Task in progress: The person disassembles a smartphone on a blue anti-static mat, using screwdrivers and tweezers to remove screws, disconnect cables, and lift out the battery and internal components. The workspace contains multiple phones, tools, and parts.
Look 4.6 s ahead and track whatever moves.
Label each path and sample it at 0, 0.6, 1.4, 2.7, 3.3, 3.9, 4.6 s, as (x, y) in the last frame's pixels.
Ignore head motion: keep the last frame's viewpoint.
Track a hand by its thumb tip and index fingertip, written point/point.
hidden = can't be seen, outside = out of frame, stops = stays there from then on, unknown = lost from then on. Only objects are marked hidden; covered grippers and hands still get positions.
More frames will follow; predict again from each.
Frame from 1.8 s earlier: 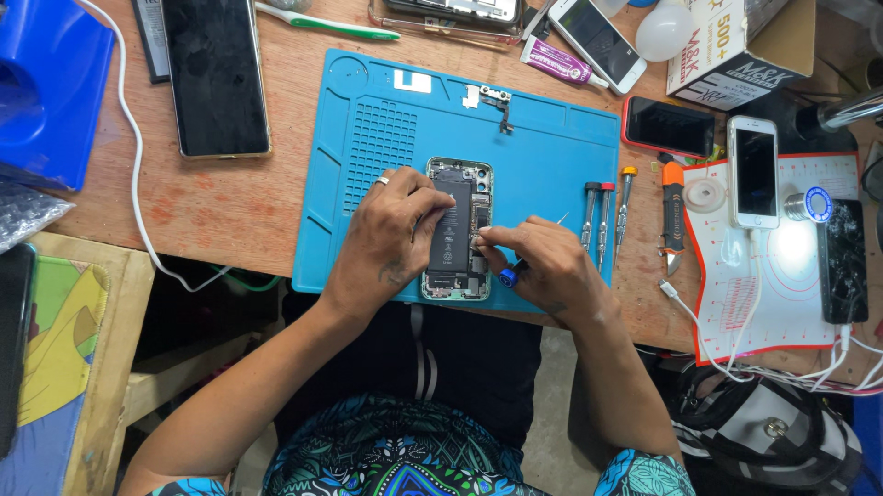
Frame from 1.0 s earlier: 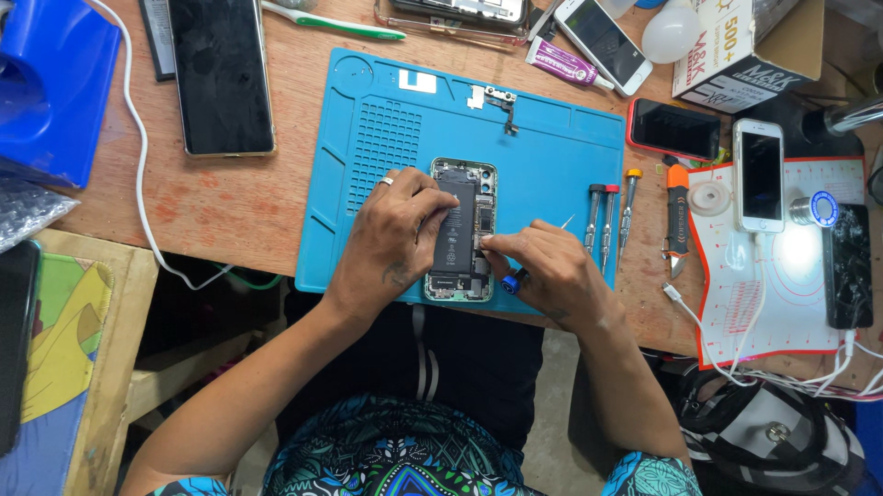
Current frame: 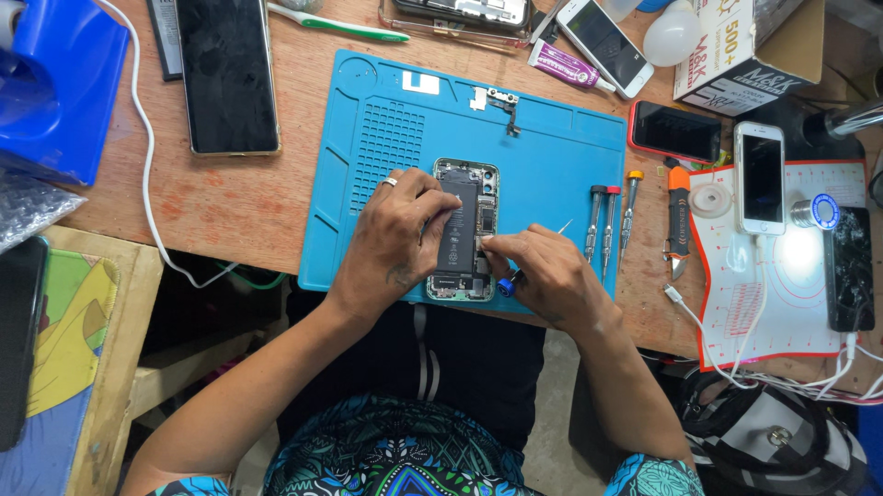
blue-capped precision screwdriver: (517, 278) (525, 280) (518, 284) (538, 274) (530, 272) (529, 278) (518, 249)
left hand: (447, 218)/(453, 206) (474, 258)/(476, 243) (467, 260)/(469, 226) (486, 260)/(484, 240) (481, 256)/(481, 242) (473, 243)/(481, 225) (415, 208)/(410, 189)
right hand: (488, 254)/(487, 241) (495, 260)/(495, 245) (497, 263)/(491, 245) (500, 261)/(513, 234) (493, 256)/(501, 237) (491, 260)/(498, 243) (485, 252)/(487, 226)

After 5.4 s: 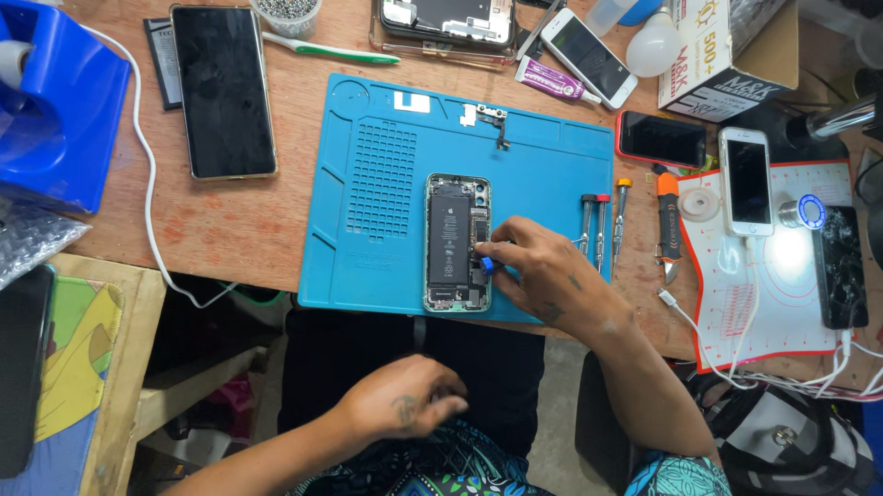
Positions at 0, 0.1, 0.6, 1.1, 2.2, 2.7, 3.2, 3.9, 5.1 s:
blue-capped precision screwdriver: (497, 266) (496, 267) (510, 266) (524, 262) (548, 257) (552, 256) (587, 254) (509, 273) (494, 249)
small L-shaped metal bracket: hidden hidden (483, 252) hidden (358, 116) (359, 114) (351, 114) stops
left hand: (455, 406)/(462, 397) (467, 422)/(468, 410) (471, 264)/(474, 250) (480, 242)/(478, 241) (358, 105)/(355, 100) (369, 108)/(361, 104) (361, 89)/(363, 85) (452, 225)/(444, 202) (443, 207)/(437, 204)
right hand: (490, 273)/(476, 248) (489, 276)/(476, 250) (499, 271)/(499, 236) (496, 257)/(517, 235) (514, 246)/(530, 233) (519, 242)/(532, 236) (568, 241)/(554, 229) (482, 281)/(486, 268) (473, 272)/(489, 254)

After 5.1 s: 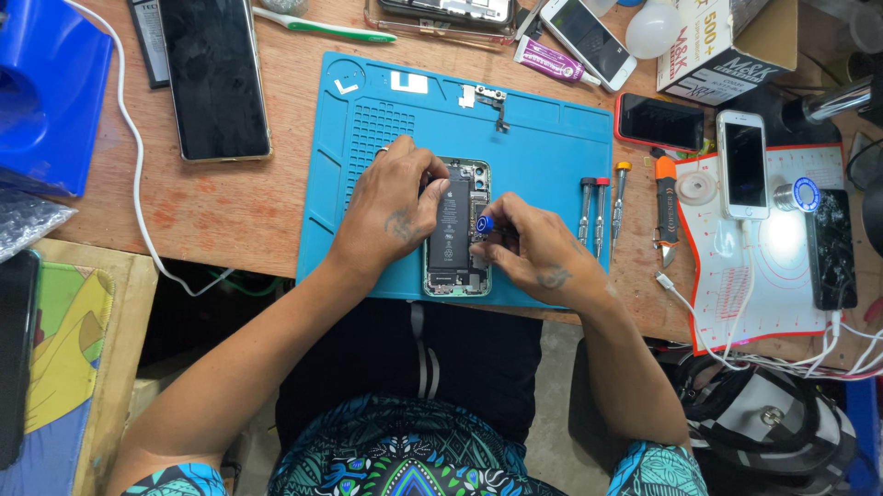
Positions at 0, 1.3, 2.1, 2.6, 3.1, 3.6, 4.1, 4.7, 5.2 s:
blue-capped precision screwdriver: (494, 229) (496, 238) (498, 239) (500, 240) (588, 221) (570, 215) (564, 222) (580, 184) (575, 148)
black phone battery: (450, 225) (440, 214) (275, 219) (256, 218) stops
left hand: (444, 186)/(436, 183) (455, 188)/(447, 171) (299, 208)/(261, 170) (290, 213)/(252, 192) (464, 311)/(446, 259) (459, 308)/(438, 273) (454, 310)/(431, 275) (441, 217)/(435, 207) (448, 136)/(451, 137)
right hand: (473, 251)/(489, 233) (474, 268)/(486, 228) (479, 263)/(487, 224) (494, 251)/(490, 228) (567, 222)/(555, 218) (545, 212)/(553, 207) (540, 218)/(556, 208) (552, 190)/(630, 134) (554, 152)/(636, 90)

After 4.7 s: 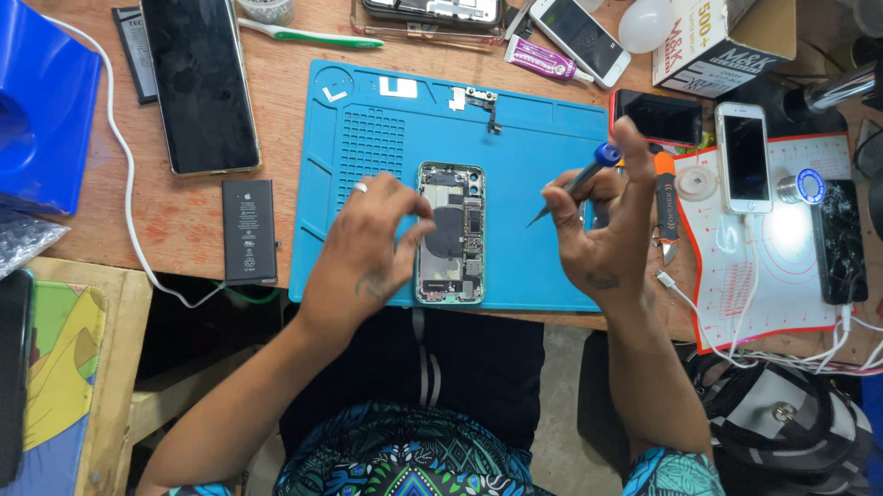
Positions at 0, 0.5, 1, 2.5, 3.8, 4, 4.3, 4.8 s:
blue-capped precision screwdriver: (573, 187) (567, 150) (554, 146) (545, 204) (545, 219) stops
black-capped precision screwdriver: (593, 248) (593, 248) (593, 248) (593, 248) (593, 248) (643, 169) hidden (569, 47)
red-capped precision screwdriver: (611, 202) (611, 202) (611, 202) (611, 202) (611, 202) (620, 226) (616, 158) (616, 158)
left hand: (432, 226)/(425, 216) (438, 143)/(441, 144) (439, 151)/(431, 152) (448, 149)/(450, 144) (447, 155)/(447, 150) (445, 156)/(446, 153) stops
right hand: (545, 194)/(620, 135) (545, 155)/(625, 89) (526, 160)/(595, 95) (534, 186)/(539, 158) (571, 200)/(602, 208) (584, 201)/(599, 207) (630, 140)/(637, 133) (497, 191)/(537, 132)

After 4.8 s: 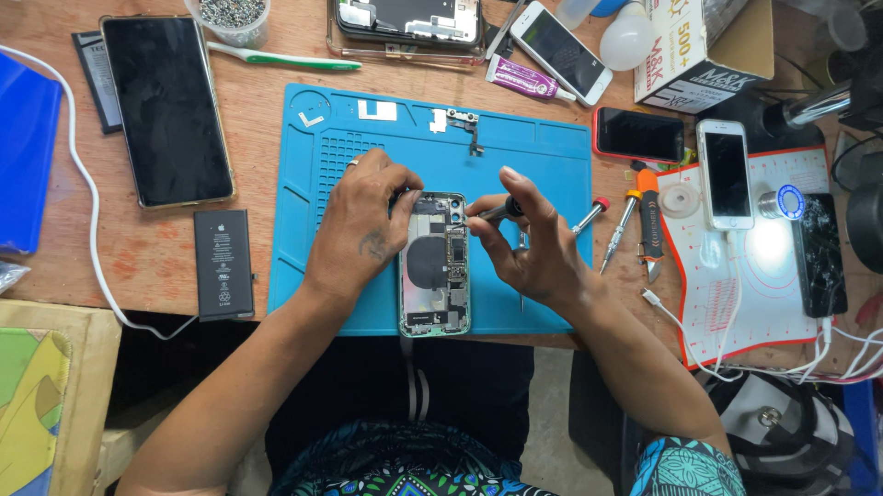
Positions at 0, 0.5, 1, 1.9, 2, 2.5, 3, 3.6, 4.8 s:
black-capped precision screwdriver: (494, 214) (485, 218) (470, 229) (475, 224) (477, 222) (483, 210) (491, 206) (623, 160) (560, 202)
left hand: (418, 196)/(416, 193) (416, 195)/(415, 194) (418, 198)/(416, 194) (441, 240)/(441, 231) (439, 238)/(437, 227) (438, 239)/(440, 229) (449, 242)/(444, 230) (473, 200)/(464, 196) (459, 203)/(467, 197)
right hand: (470, 230)/(508, 177) (464, 229)/(495, 181) (456, 242)/(465, 201) (473, 235)/(484, 193) (474, 226)/(485, 187) (478, 220)/(498, 167) (484, 219)/(510, 165) (629, 156)/(694, 121) (553, 203)/(597, 164)

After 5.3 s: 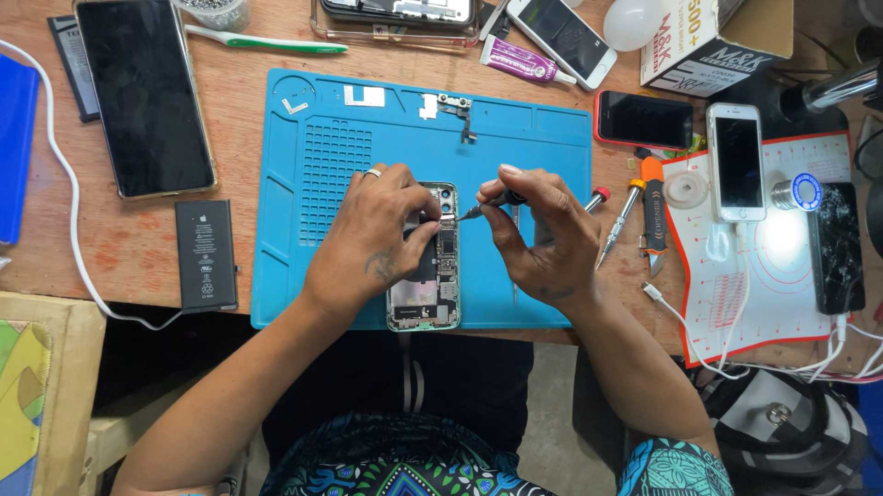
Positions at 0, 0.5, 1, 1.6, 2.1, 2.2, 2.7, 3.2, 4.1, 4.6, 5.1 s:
black-capped precision screwdriver: (493, 204) (493, 199) (537, 182) (604, 160) stops
small thin metal strip: (447, 218) (447, 217) hidden hidden (504, 119) (504, 119) (501, 121) (498, 122) (502, 123) (488, 127) hidden
left hand: (439, 232)/(434, 218) (439, 227)/(431, 219) (439, 213)/(429, 214) (510, 85)/(503, 86) (478, 114)/(498, 106) (483, 103)/(500, 106) (510, 103)/(504, 103) (479, 104)/(497, 105) (490, 109)/(508, 112) (476, 114)/(497, 111) (512, 116)/(502, 108)
right hand: (484, 210)/(504, 171) (489, 206)/(511, 165) (532, 187)/(576, 142) (608, 155)/(671, 123) stops

